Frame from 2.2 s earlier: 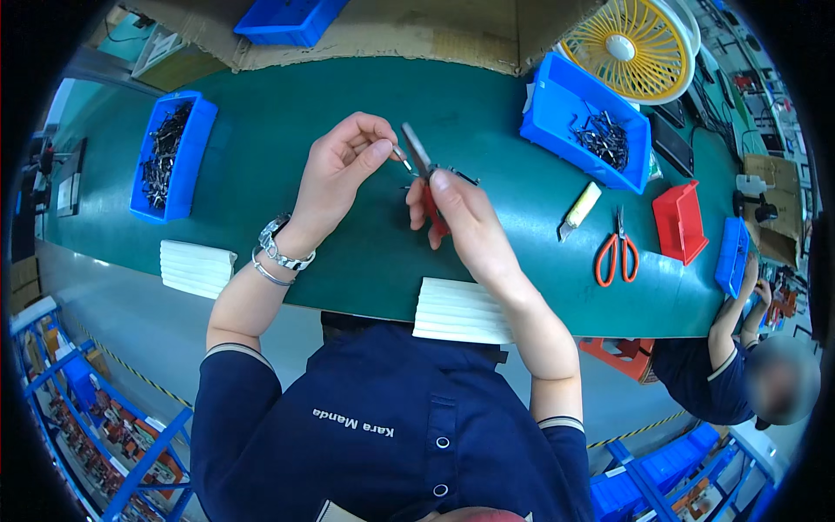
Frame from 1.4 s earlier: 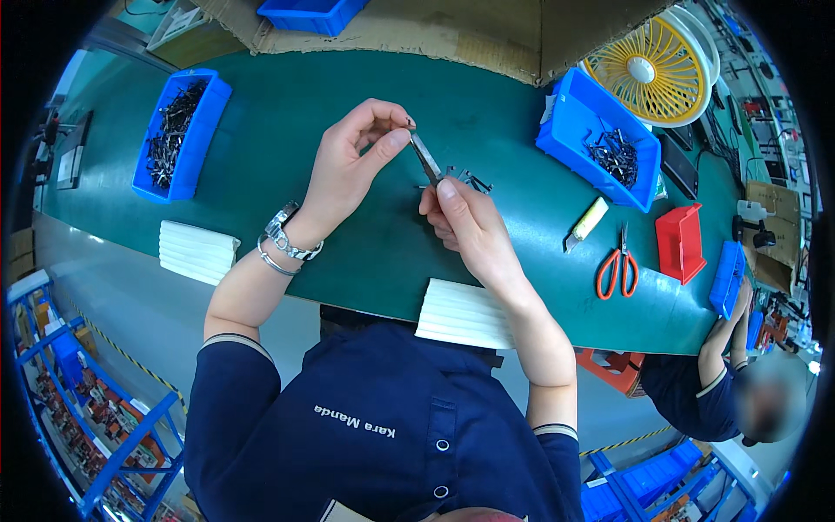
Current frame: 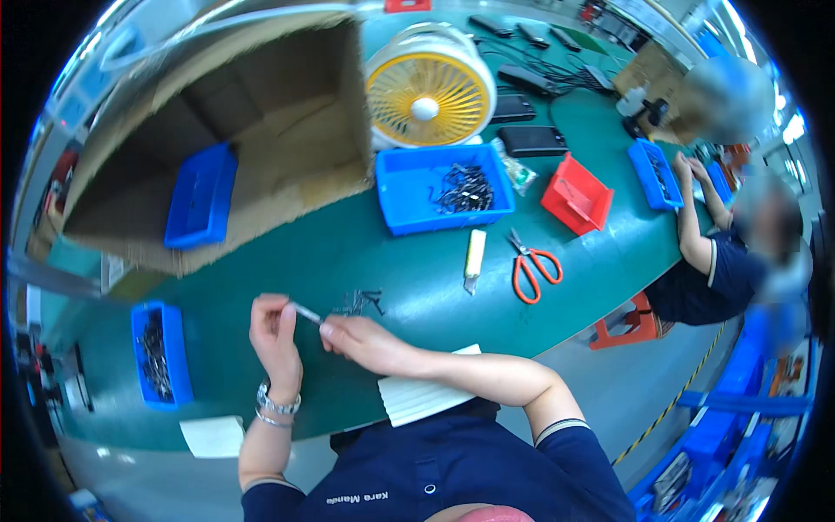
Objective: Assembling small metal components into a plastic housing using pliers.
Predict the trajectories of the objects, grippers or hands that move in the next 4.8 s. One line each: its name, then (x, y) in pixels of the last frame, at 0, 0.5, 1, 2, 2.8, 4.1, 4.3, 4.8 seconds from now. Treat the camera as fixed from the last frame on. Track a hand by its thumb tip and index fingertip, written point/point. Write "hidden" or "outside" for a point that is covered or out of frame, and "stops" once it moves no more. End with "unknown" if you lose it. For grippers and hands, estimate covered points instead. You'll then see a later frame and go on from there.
red-handled flat-nose pliers: (322, 322) (314, 322) (313, 327) (317, 331) (330, 327) (352, 302) (344, 303) (340, 303)
small bent metal strip: (290, 303) (283, 302) (279, 306) (281, 307) (300, 300) (316, 298) (305, 293) (302, 288)
left hand: (293, 306)/(289, 306) (283, 309)/(291, 301) (284, 311)/(291, 316) (284, 313)/(288, 316) (305, 312)/(305, 306) (317, 304)/(321, 290) (308, 300)/(308, 284) (303, 293)/(298, 282)
right hand: (323, 327)/(332, 345) (314, 330)/(328, 347) (311, 337)/(329, 354) (315, 338)/(330, 354) (330, 333)/(348, 355) (338, 320)/(346, 326) (339, 314)/(343, 322) (340, 310)/(347, 325)

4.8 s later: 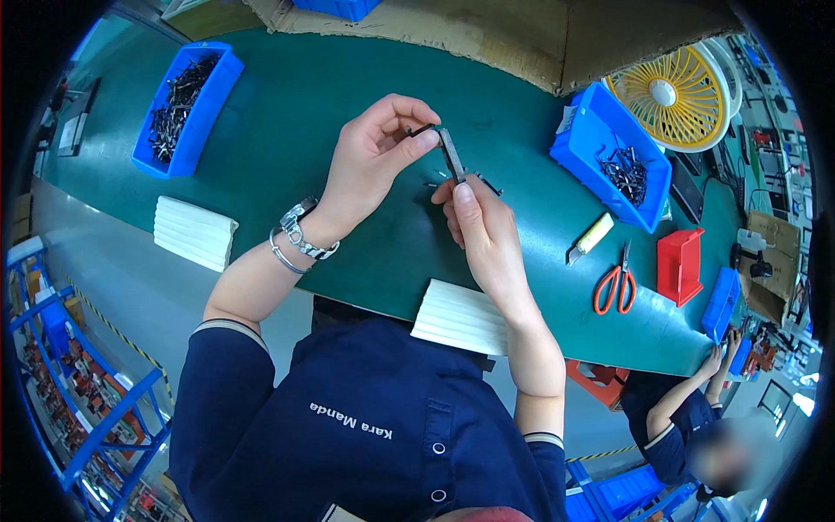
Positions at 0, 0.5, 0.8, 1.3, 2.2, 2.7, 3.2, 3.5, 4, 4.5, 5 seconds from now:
red-handled flat-nose pliers: (459, 175) (459, 176) (457, 175) (457, 174) (484, 176) (484, 178) (482, 171) (635, 193) (600, 162) (565, 156) (544, 159)
small bent metal strip: (432, 128) (432, 130) (430, 131) (425, 131) (434, 141) (444, 147) (449, 146) hidden hidden hidden hidden
left hand: (434, 135)/(433, 119) (434, 140)/(431, 123) (432, 139)/(429, 125) (429, 138)/(422, 122) (429, 141)/(427, 126) (444, 156)/(449, 140) (445, 157)/(455, 141) (442, 165)/(452, 142) (465, 202)/(480, 182) (442, 184)/(444, 174) (444, 181)/(443, 175)
right hand: (459, 184)/(443, 201) (459, 183)/(445, 208) (456, 182)/(447, 209) (457, 179)/(443, 202) (454, 185)/(454, 196) (450, 197)/(457, 199) (450, 190)/(454, 193) (617, 179)/(605, 176) (609, 175)/(571, 150) (582, 162)/(532, 149) (561, 160)/(510, 160)

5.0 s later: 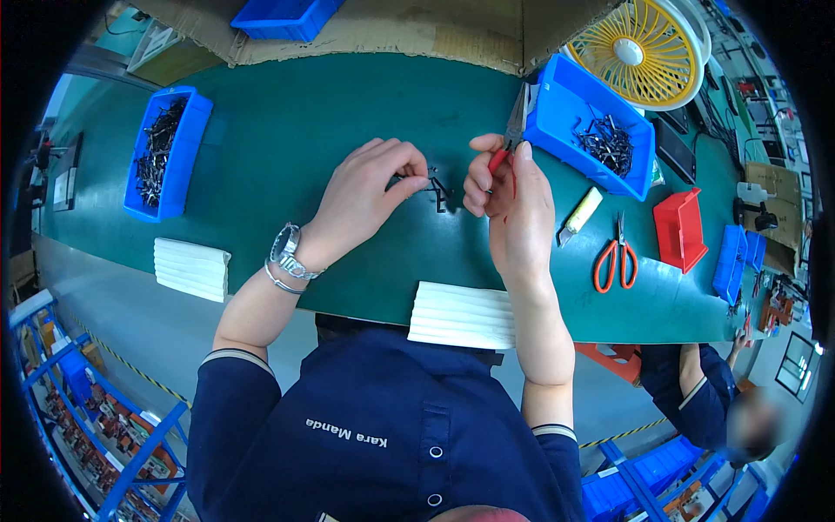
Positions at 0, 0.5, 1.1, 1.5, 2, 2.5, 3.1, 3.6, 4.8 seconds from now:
red-handled flat-nose pliers: (510, 144) (416, 174) (418, 178) (414, 180) (420, 178) (421, 177) (416, 180) (413, 185) (440, 167)
small bent metal strip: (428, 177) (389, 131) (393, 124) (391, 127) (395, 127) (395, 127) (400, 130) (395, 135) (405, 145)
left hand: (418, 182)/(416, 176) (380, 128)/(380, 127) (385, 131)/(383, 126) (386, 136)/(380, 134) (388, 139)/(376, 145) (389, 137)/(377, 138) (392, 140)/(394, 132) (390, 149)/(396, 148) (406, 151)/(413, 136)
right hand: (528, 141)/(476, 150) (429, 175)/(406, 209) (425, 182)/(408, 215) (421, 182)/(406, 215) (418, 186)/(423, 203) (419, 188)/(421, 204) (425, 181)/(413, 224) (423, 184)/(417, 234) (433, 178)/(417, 199)

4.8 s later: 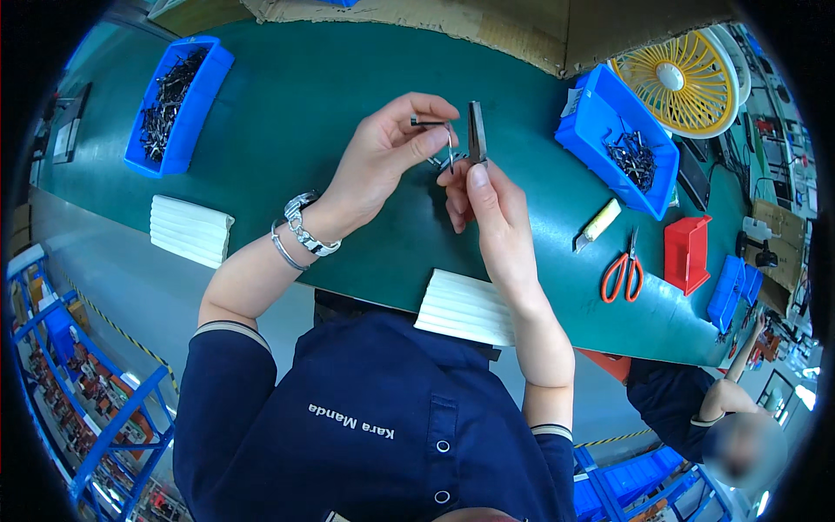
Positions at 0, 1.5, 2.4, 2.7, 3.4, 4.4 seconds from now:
red-handled flat-nose pliers: (478, 155) (460, 162) (437, 159) (443, 140) (478, 128) (505, 158)
small bent metal strip: (444, 127) (433, 117) (412, 114) (374, 99) (396, 108) (462, 123)
left hand: (445, 133)/(453, 118) (431, 126)/(428, 111) (407, 120)/(405, 109) (360, 93)/(364, 83) (393, 94)/(396, 78) (461, 132)/(468, 117)
right hand: (470, 165)/(447, 184) (458, 168)/(453, 189) (437, 170)/(432, 182) (436, 156)/(434, 160) (470, 138)/(457, 149) (468, 170)/(471, 174)

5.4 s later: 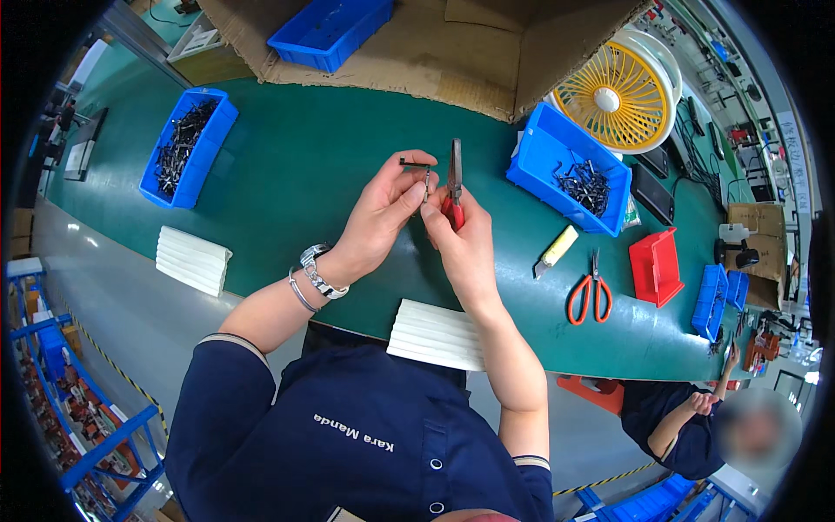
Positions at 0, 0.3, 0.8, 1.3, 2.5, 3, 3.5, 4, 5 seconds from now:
red-handled flat-nose pliers: (455, 192) (504, 177) (547, 175) (494, 156) (420, 184) (421, 192) (391, 196) stops
small bent metal strip: (424, 167) (478, 144) hidden hidden hidden hidden hidden hidden hidden
small bent metal strip: hidden hidden hidden hidden (393, 184) (392, 193) (363, 163) (362, 155) (365, 156)
left hand: (424, 185)/(429, 163) (407, 160)/(417, 135) (415, 213)/(417, 200) (399, 216)/(402, 210) (391, 180)/(390, 178) (391, 184)/(390, 180) (352, 152)/(352, 148) unknown
right hand: (426, 204)/(433, 212) (478, 179)/(475, 186) (555, 181)/(527, 171) (498, 165)/(470, 163) (402, 201)/(408, 209) (398, 210)/(400, 222) (395, 204)/(381, 224) (390, 207)/(378, 230) (390, 210)/(398, 219)

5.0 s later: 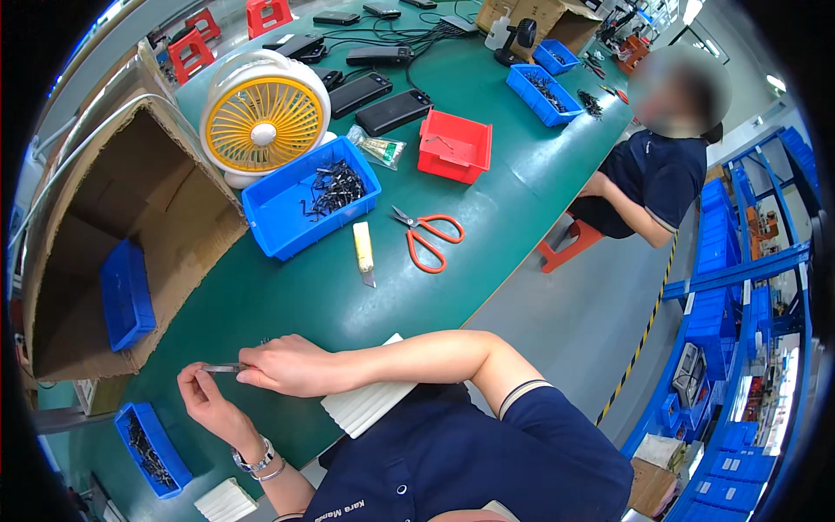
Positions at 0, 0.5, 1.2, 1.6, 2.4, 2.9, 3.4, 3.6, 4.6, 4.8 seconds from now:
small bent metal strip: (203, 367) (204, 370) (203, 371) (204, 369) (204, 367) (204, 370) (201, 369) (200, 369) (219, 360) (217, 354)
left hand: (197, 371)/(202, 367) (197, 372)/(202, 369) (197, 375)/(200, 369) (197, 374)/(200, 368) (197, 373)/(199, 368) (197, 373)/(200, 369) (196, 374)/(196, 368) (194, 373)/(194, 367) (210, 361)/(208, 357) (210, 360)/(208, 355)
right hand: (243, 378)/(259, 371) (245, 384)/(261, 371) (244, 384)/(261, 376) (245, 384)/(261, 376) (245, 383)/(262, 372) (245, 383)/(261, 371) (241, 380)/(259, 378) (240, 380)/(258, 380) (250, 358)/(264, 379) (249, 359)/(264, 382)

